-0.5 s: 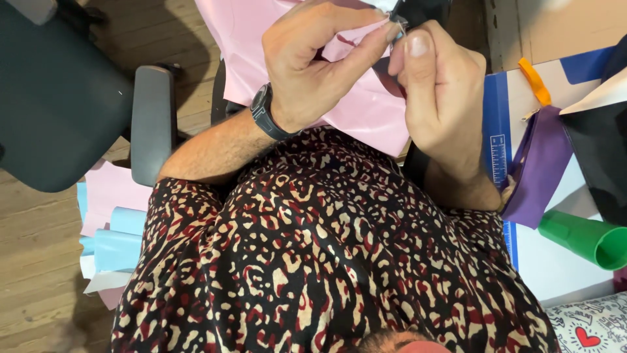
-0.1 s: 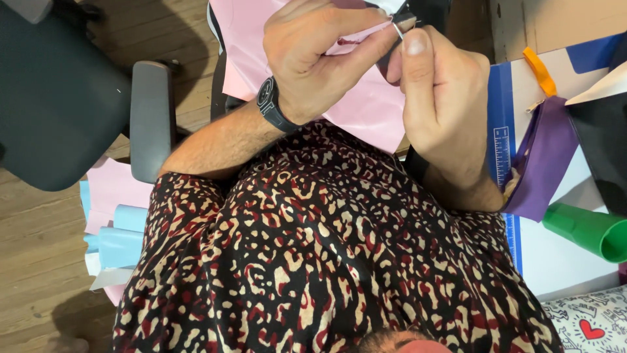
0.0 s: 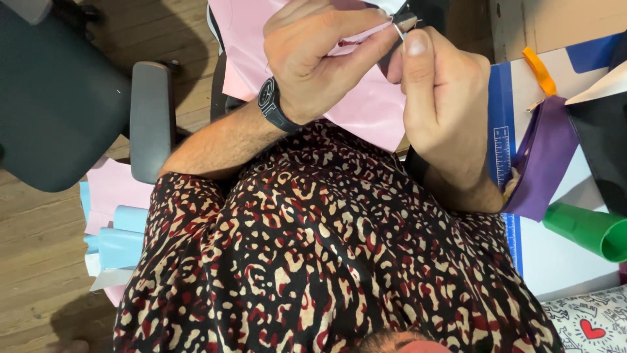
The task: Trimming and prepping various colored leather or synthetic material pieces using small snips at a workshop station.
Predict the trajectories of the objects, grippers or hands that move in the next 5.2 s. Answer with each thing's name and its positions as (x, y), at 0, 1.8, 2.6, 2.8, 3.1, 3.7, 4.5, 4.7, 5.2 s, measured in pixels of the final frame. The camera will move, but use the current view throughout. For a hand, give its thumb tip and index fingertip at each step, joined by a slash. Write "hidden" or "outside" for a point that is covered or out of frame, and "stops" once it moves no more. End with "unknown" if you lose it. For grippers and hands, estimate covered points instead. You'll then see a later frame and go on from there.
pink, white and black sewn material piece: (338, 57) (347, 75) outside outside outside outside outside outside outside
small black thread snips: (403, 34) (466, 31) outside outside outside outside outside outside outside
left hand: (392, 30)/(379, 19) (400, 25)/(390, 6) unknown
right hand: (417, 34)/(399, 82) (442, 17)/(444, 12) outside outside outside outside outside outside outside

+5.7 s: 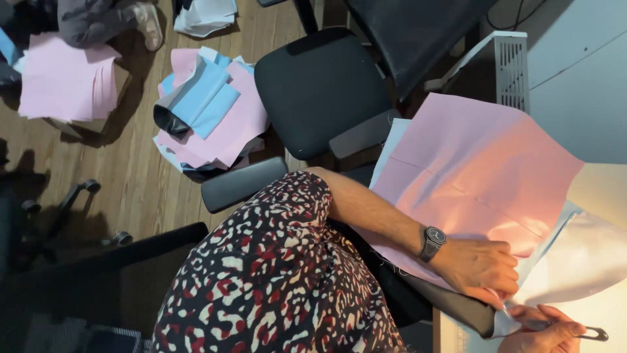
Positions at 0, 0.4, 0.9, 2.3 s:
pink, white and black sewn material piece: (480, 201) (456, 215) (485, 238) (466, 255)
small black thread snips: (568, 331) (573, 344) (542, 324) (517, 341)
left hand: (492, 315)/(492, 298) (491, 315)/(503, 314) (511, 313)/(516, 321) (492, 325)/(513, 335)
right hand: (578, 334)/(539, 316) (559, 344)/(537, 332) (571, 317)/(545, 314) (541, 336)/(515, 336)

